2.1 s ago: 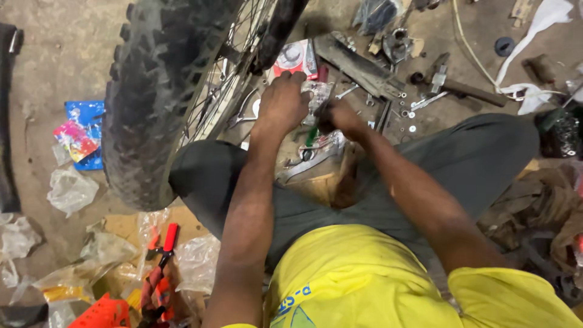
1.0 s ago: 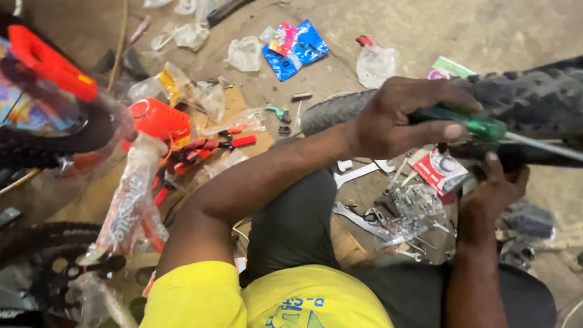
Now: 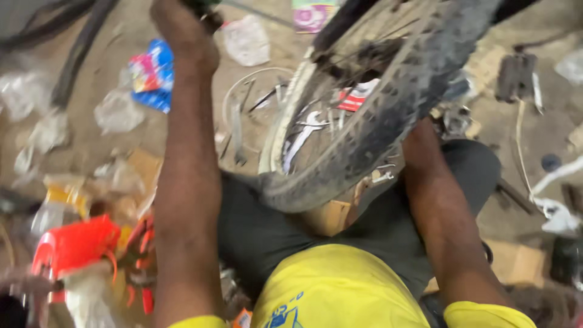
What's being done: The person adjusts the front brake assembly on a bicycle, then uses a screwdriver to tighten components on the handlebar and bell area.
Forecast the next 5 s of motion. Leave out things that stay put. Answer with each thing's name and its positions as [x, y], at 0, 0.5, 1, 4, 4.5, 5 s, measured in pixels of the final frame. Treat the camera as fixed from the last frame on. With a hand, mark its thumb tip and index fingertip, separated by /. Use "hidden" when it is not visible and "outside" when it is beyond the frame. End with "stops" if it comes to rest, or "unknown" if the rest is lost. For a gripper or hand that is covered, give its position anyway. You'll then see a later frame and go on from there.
green-handled screwdriver: [208, 11] [313, 11] [314, 16] hidden hidden hidden
turquoise bicycle with chrome bell: [383, 82] [392, 76] [405, 87] [387, 76] [395, 74] [392, 71]
left hand: outside outside outside/[282, 7] unknown
right hand: [403, 75]/[414, 56] [381, 70]/[390, 51] [376, 106]/[374, 98] [306, 160]/[305, 154] [307, 162]/[305, 155] [305, 158]/[300, 150]

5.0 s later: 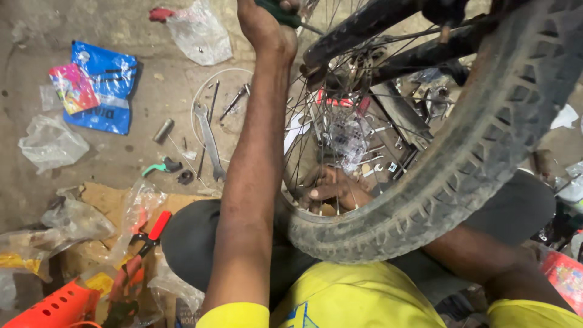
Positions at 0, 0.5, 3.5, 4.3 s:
green-handled screwdriver: hidden [307, 28] [476, 165] hidden
turquoise bicycle with chrome bell: [410, 91] [414, 88] [525, 146] [375, 54]
right hand: [317, 195]/[306, 182] [317, 194]/[306, 180] [528, 134]/[509, 109] [415, 120]/[415, 113]

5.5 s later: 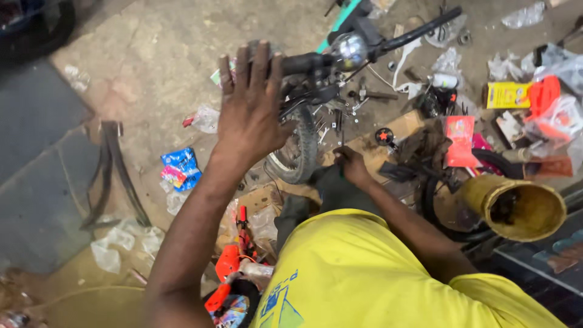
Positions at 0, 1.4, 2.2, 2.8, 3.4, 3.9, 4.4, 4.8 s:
green-handled screwdriver: [343, 148] [315, 179] hidden hidden [337, 141] [398, 46] [387, 42] [370, 58]
turquoise bicycle with chrome bell: [323, 77] [325, 97] [336, 91] [330, 59] [313, 42] [355, 34] [346, 18] [337, 20]
left hand: [293, 124]/[276, 53] [304, 98]/[303, 58] [338, 80]/[330, 55] [333, 82]/[334, 41] [323, 78]/[329, 49] [336, 17]/outside outside outside
right hand: [339, 156]/[336, 153] [317, 167]/[317, 165] [308, 164]/[302, 167] [293, 160]/[299, 159] [341, 128]/[336, 123] [386, 41]/[396, 28] [357, 36]/[372, 23] [356, 56]/[358, 46]

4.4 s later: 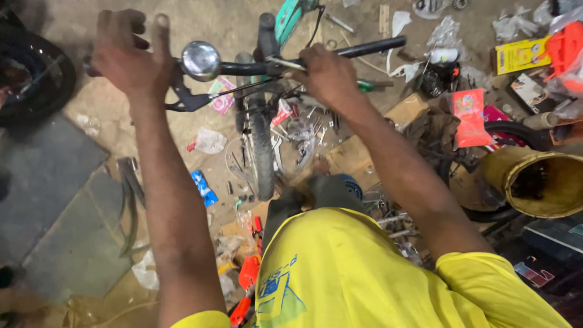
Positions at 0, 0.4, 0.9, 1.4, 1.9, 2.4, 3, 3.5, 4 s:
green-handled screwdriver: [323, 75] [312, 92] [311, 91] [310, 85] [329, 88] [312, 108] hidden hidden [267, 109]
turquoise bicycle with chrome bell: [269, 68] [261, 71] [256, 55] [255, 64] [273, 69] [272, 83] [224, 117] [231, 112] [247, 120]
left hand: [158, 21]/[144, 24] [138, 6]/[131, 12] outside/[129, 5] [152, 19]/[147, 27] [188, 66]/[184, 78] [197, 67]/[194, 81] [214, 137]/[189, 97] [216, 133]/[192, 101] [223, 119]/[202, 101]
right hand: [290, 76]/[304, 59] [296, 93]/[298, 82] [299, 90]/[295, 73] [298, 92]/[302, 76] [316, 97]/[319, 74] [306, 110]/[310, 95] [260, 109]/[268, 88] [266, 93]/[274, 79] [260, 103]/[266, 85]

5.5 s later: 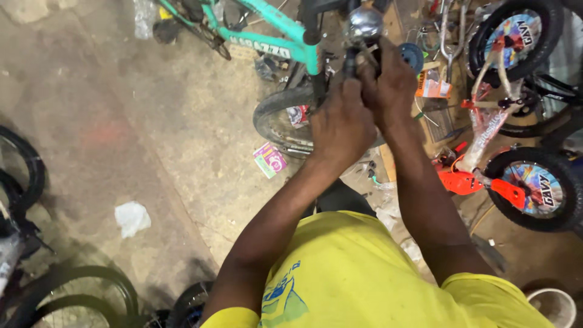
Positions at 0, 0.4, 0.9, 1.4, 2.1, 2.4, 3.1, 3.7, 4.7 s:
green-handled screwdriver: [372, 61] [372, 67] [405, 62] [401, 65] [442, 103] [489, 72] [487, 80] [484, 78] [478, 80]
turquoise bicycle with chrome bell: [282, 46] [302, 28] outside outside outside outside outside outside outside
left hand: [363, 102]/[356, 89] [367, 111]/[361, 82] [347, 54]/[375, 80] [352, 55]/[372, 64] outside/[374, 5] outside/[370, 4] outside outside outside
right hand: [362, 60]/[380, 36] [358, 66]/[400, 21] [392, 55]/[405, 39] [389, 52]/[378, 58] [437, 88]/[434, 90] [470, 84]/[470, 83] [440, 79]/[442, 78] [453, 87]/[451, 89] [481, 65]/[487, 67]

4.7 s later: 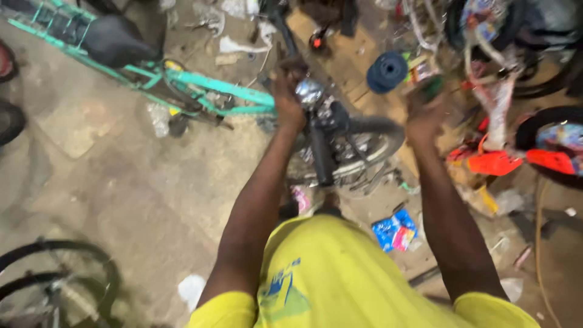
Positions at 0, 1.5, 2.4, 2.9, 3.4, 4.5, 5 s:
green-handled screwdriver: [430, 89] [364, 178] [360, 180] [389, 159] [386, 133] stops
turquoise bicycle with chrome bell: [219, 93] [238, 101] [242, 99] [232, 101] [226, 95] [229, 96] [243, 98]
left hand: [274, 69]/[287, 55] [309, 116]/[328, 110] [310, 115]/[331, 109] [331, 117]/[291, 77] [325, 119]/[306, 74] [311, 124]/[293, 81] [294, 118]/[323, 128]
right hand: [427, 76]/[433, 76] [356, 194]/[360, 191] [353, 196]/[356, 194] [374, 170]/[374, 176] [364, 141]/[367, 144] stops

